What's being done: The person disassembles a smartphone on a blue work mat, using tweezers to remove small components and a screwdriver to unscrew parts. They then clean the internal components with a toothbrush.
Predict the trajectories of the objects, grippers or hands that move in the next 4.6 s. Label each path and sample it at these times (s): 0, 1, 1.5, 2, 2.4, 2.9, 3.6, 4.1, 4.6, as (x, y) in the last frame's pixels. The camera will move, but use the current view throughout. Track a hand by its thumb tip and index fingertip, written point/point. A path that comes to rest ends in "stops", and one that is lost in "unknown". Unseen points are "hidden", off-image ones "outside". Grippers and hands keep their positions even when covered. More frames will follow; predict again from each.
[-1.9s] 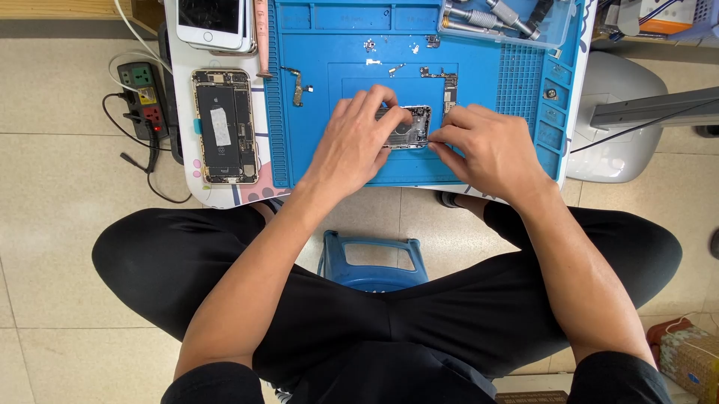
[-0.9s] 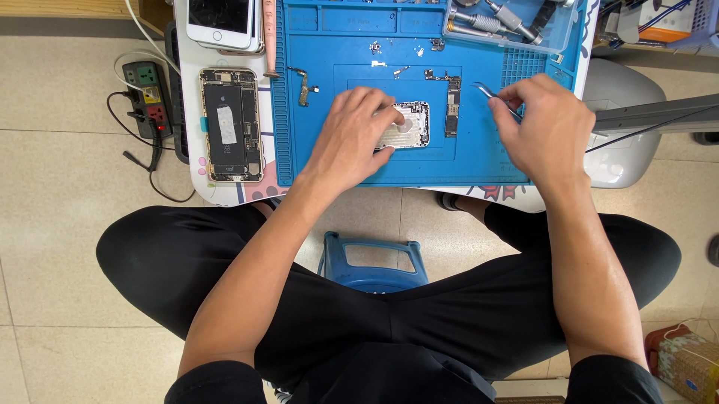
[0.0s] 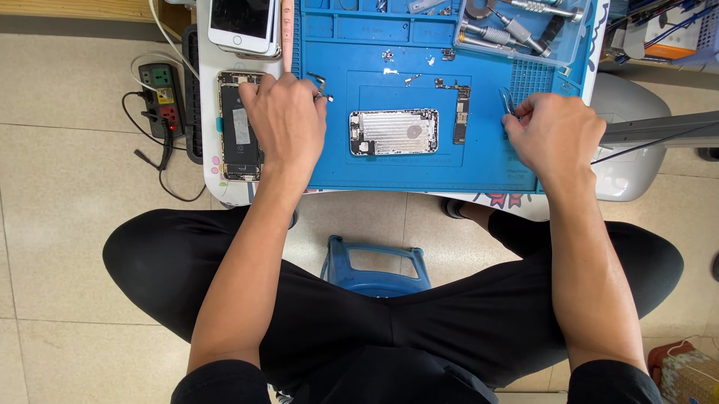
small black flex cable: (320, 86) (436, 134) (427, 133) stops
left hand: (326, 97)/(312, 95) (430, 134)/(434, 139) (403, 139)/(404, 141) (405, 154)/(406, 151) (402, 154)/(402, 155) (404, 153)/(401, 155) (407, 149)/(409, 149) (408, 149)/(414, 148) (404, 150)/(418, 145)
right hand: (507, 115)/(519, 118) (446, 136)/(441, 140) (444, 135)/(441, 139) (439, 133)/(438, 135) (438, 132)/(438, 134) (435, 134)/(438, 137) (437, 132)/(439, 131) (436, 132)/(438, 131) (446, 129)/(441, 122)

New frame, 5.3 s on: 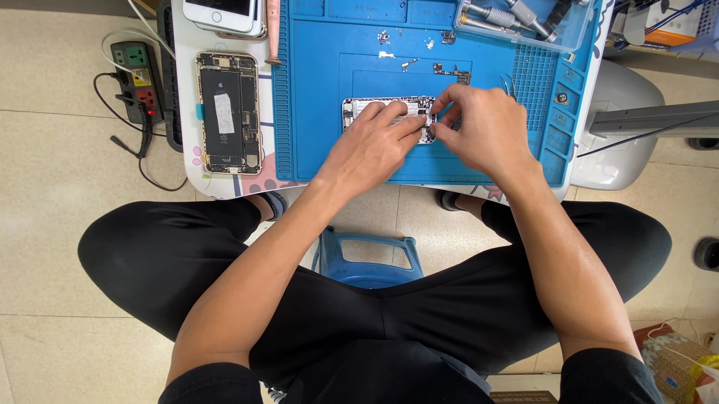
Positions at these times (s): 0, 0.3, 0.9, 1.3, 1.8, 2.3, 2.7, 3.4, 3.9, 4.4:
left hand: (404, 138)/(421, 134) (402, 139)/(424, 132) (399, 141)/(425, 133) (406, 140)/(421, 129) (400, 138)/(419, 128) (399, 142)/(418, 130) (401, 142)/(400, 139) (402, 144)/(398, 145) (403, 143)/(398, 146) (397, 145)/(403, 108)
right hand: (441, 125)/(437, 112) (445, 125)/(439, 114) (444, 123)/(441, 113) (436, 122)/(434, 115) (442, 125)/(437, 116) (442, 123)/(440, 114) (441, 124)/(437, 118) (437, 124)/(427, 117) (423, 142)/(419, 143) (420, 141)/(417, 141)

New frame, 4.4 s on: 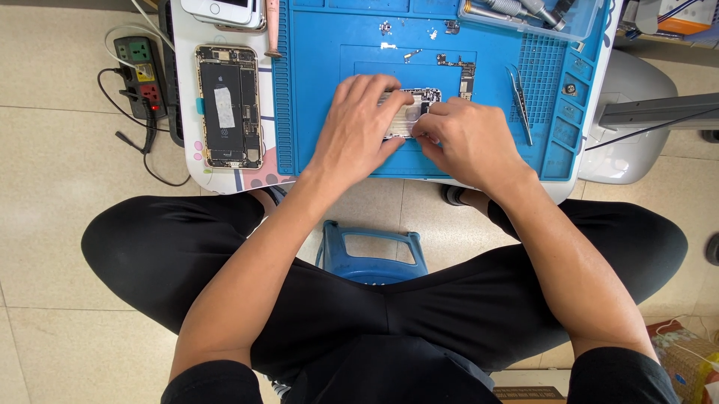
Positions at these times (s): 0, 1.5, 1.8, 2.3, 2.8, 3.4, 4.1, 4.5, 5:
silver phone rear housing: (401, 114) (419, 132) (421, 132) (413, 106) stops
curved metal tweezers: (521, 105) (521, 105) (521, 105) (523, 90) (522, 94) (621, 94) (600, 64) (591, 62) (594, 60)
left hand: (399, 138)/(405, 100) (399, 123)/(401, 137) (403, 131)/(401, 140) (392, 101)/(391, 115) (396, 103)/(394, 114) (395, 104)/(389, 111) (400, 107)/(390, 106) stops
right hand: (423, 134)/(420, 134) (432, 160)/(426, 152) (459, 140)/(455, 136) (519, 108)/(524, 112) (525, 107)/(528, 106) (601, 89)/(624, 76) (569, 50)/(569, 53) (566, 48)/(559, 54) (565, 46)/(560, 53)

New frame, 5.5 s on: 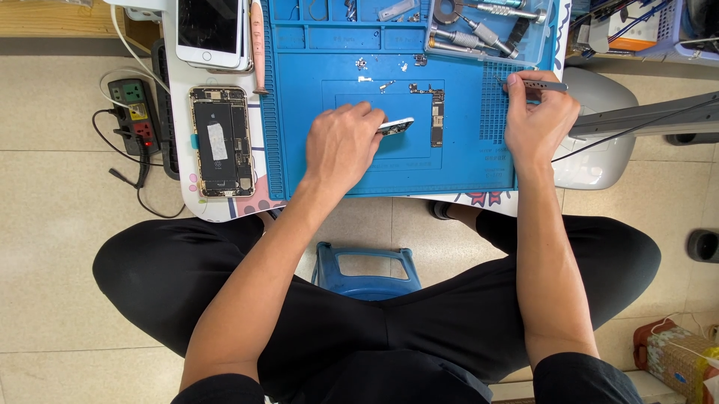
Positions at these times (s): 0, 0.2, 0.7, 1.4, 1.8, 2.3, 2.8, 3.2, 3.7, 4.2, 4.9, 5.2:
silver phone rear housing: (386, 128) (387, 128) (383, 131) (373, 132) (372, 131) (372, 133) (371, 134) (381, 132) (387, 130) stops
curved metal tweezers: (535, 84) (537, 84) (539, 83) (455, 112) (460, 113) (450, 152) (445, 156) (440, 136) (431, 141) stops
left hand: (378, 135)/(372, 132) (379, 134)/(373, 131) (409, 142)/(397, 100) (392, 123)/(399, 122) (392, 125)/(397, 124) (389, 127)/(394, 125) (390, 127)/(394, 126) (389, 146)/(394, 122) (374, 142)/(383, 126) (375, 139)/(380, 126) stops
right hand: (515, 73)/(510, 78) (516, 73)/(511, 78) (515, 70)/(510, 76) (429, 112)/(424, 117) (433, 111)/(429, 115) (418, 138)/(410, 139) (418, 140)/(408, 143) (425, 132)/(425, 134) (408, 138)/(405, 138) stops

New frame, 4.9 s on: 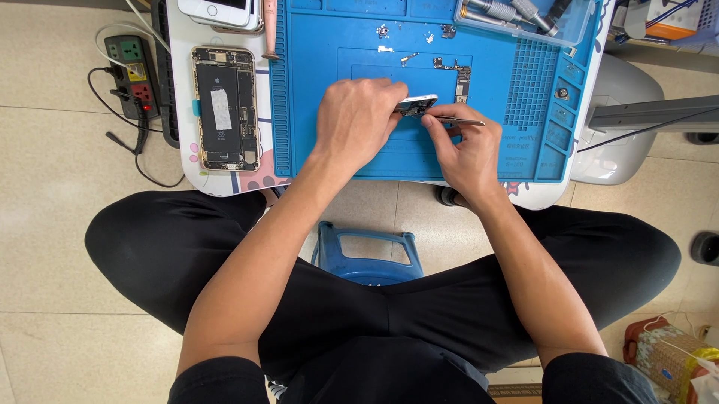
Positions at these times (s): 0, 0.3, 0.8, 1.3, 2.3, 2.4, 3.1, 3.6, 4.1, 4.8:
curved metal tweezers: (453, 120) (454, 119) (452, 120) (452, 122) (538, 96) (532, 92) (506, 112) (494, 114) (492, 124) (492, 124)
left hand: (389, 113)/(398, 104) (389, 113)/(397, 106) (394, 111)/(387, 110) (394, 111)/(387, 110) (388, 112)/(399, 104) (386, 113)/(397, 106) (388, 115)/(396, 110) (388, 116)/(396, 110) (391, 110)/(385, 115) (385, 107)/(385, 114)
right hand: (427, 114)/(427, 113) (428, 115)/(428, 113) (429, 117)/(426, 115) (429, 117)/(426, 116) (506, 83)/(513, 77) (521, 80)/(516, 67) (506, 125)/(503, 104) (494, 129)/(499, 108) (541, 78)/(542, 79) (541, 19)/(547, 18)

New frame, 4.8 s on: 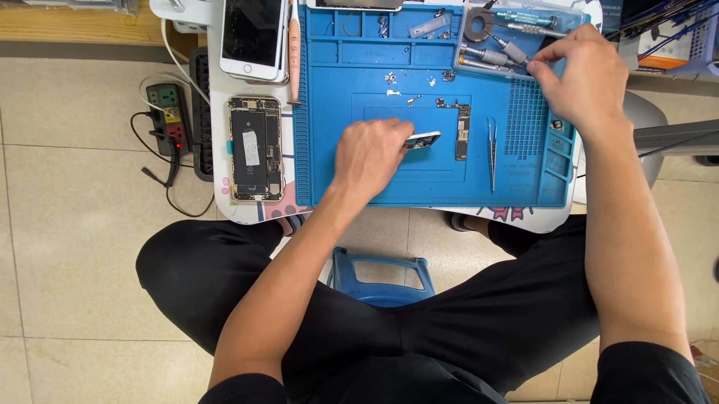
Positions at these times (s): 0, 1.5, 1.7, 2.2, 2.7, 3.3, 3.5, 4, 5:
silver precision screwdriver: (515, 52) (455, 133) (448, 131) (439, 136) (436, 137) (435, 138) (435, 139) hidden hidden
left hand: (395, 142)/(394, 149) (398, 148)/(406, 138) (398, 148)/(406, 139) (396, 147)/(404, 138) (397, 147)/(403, 138) (396, 147)/(404, 138) (397, 147)/(404, 138) stops
right hand: (532, 63)/(537, 62) (448, 129)/(451, 128) (443, 127)/(443, 128) (436, 133)/(434, 133) (432, 135)/(431, 134) (433, 136)/(431, 135) (429, 138)/(432, 136) (418, 126)/(428, 131) (425, 126)/(419, 121)

